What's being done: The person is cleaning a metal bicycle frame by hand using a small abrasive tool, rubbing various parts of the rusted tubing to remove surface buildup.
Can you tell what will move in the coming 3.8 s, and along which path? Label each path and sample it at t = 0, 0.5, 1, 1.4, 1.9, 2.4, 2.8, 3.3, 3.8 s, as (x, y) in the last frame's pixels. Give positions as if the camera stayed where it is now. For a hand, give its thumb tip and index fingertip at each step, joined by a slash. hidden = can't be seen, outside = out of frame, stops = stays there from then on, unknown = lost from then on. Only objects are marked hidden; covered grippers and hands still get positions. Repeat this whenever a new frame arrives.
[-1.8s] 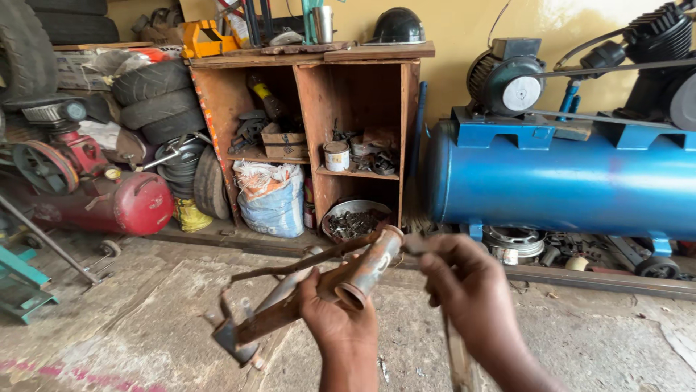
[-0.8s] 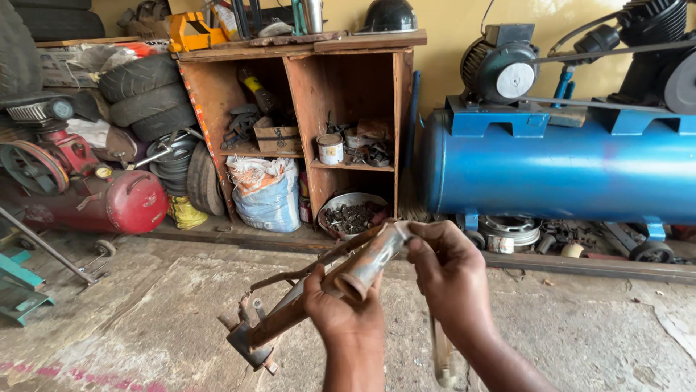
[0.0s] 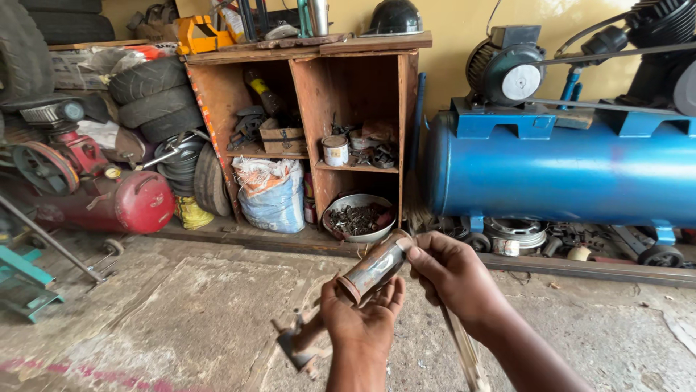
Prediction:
rusty metal bicycle frame: (339, 303) (395, 320) (426, 325) (433, 321) (439, 325) stops
long abrasive sandpaper strip: (449, 316) (446, 314) (480, 312) (504, 320) (505, 323) (510, 324) hidden hidden hidden
left hand: (333, 280)/(363, 272) (364, 299)/(377, 307) (428, 297)/(414, 290) (436, 292)/(418, 282) (447, 294)/(431, 285) (442, 299)/(427, 285) (443, 298)/(427, 283) (449, 302)/(414, 268) (448, 300)/(417, 267)
right hand: (411, 250)/(404, 259) (413, 253)/(409, 267) (450, 243)/(444, 253) (464, 253)/(458, 246) (464, 250)/(455, 251) (466, 263)/(452, 260) (449, 259)/(438, 254) (465, 251)/(453, 250) (453, 255)/(440, 259)

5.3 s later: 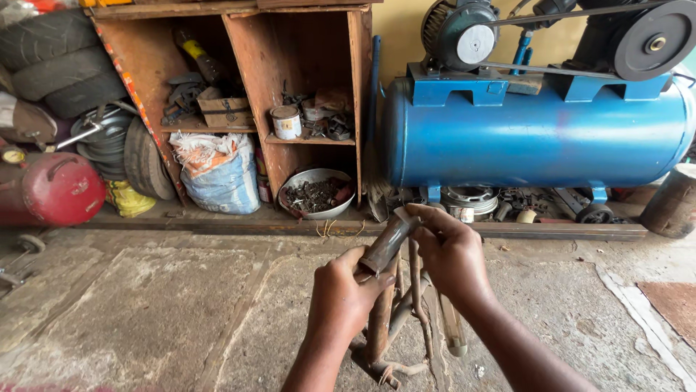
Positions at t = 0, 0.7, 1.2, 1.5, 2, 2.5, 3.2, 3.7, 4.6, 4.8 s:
rusty metal bicycle frame: (384, 299) (383, 300) (391, 306) (389, 309) (390, 309) (393, 309) (388, 311) (387, 314) (380, 306) (381, 309)
long abrasive sandpaper strip: (447, 299) (447, 293) (438, 285) (433, 281) (439, 262) (442, 270) (446, 271) (437, 269) (427, 278) (432, 282)
left hand: (392, 279)/(377, 263) (389, 279)/(373, 262) (402, 280)/(388, 263) (394, 283)/(384, 264) (392, 288)/(384, 275) (390, 293)/(384, 279) (386, 297)/(381, 284) (392, 308)/(377, 292) (383, 299)/(374, 277) (381, 300)/(373, 279)
right hand: (417, 236)/(401, 220) (431, 239)/(425, 235) (421, 256)/(413, 225) (411, 295)/(394, 257) (419, 271)/(391, 245) (411, 270)/(387, 242) (423, 260)/(394, 230) (418, 281)/(399, 243) (403, 281)/(377, 256) (405, 273)/(385, 243)

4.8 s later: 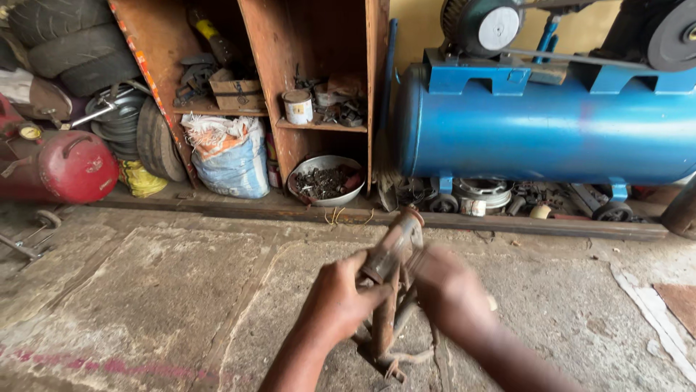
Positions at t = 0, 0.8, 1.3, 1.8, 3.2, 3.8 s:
rusty metal bicycle frame: (387, 299) (392, 299) (395, 301) (396, 303) (397, 291) (402, 285)
long abrasive sandpaper strip: (440, 274) (422, 283) (411, 288) (407, 287) (430, 271) hidden
left hand: (387, 291)/(380, 270) (354, 246)/(390, 238) (356, 246)/(390, 231) (360, 248)/(399, 232) (379, 228)/(397, 220) (395, 241)/(409, 224)
right hand: (413, 265)/(393, 234) (411, 256)/(413, 255) (403, 271)/(393, 256) (409, 267)/(394, 254) (423, 238)/(423, 223) (420, 227)/(407, 227)

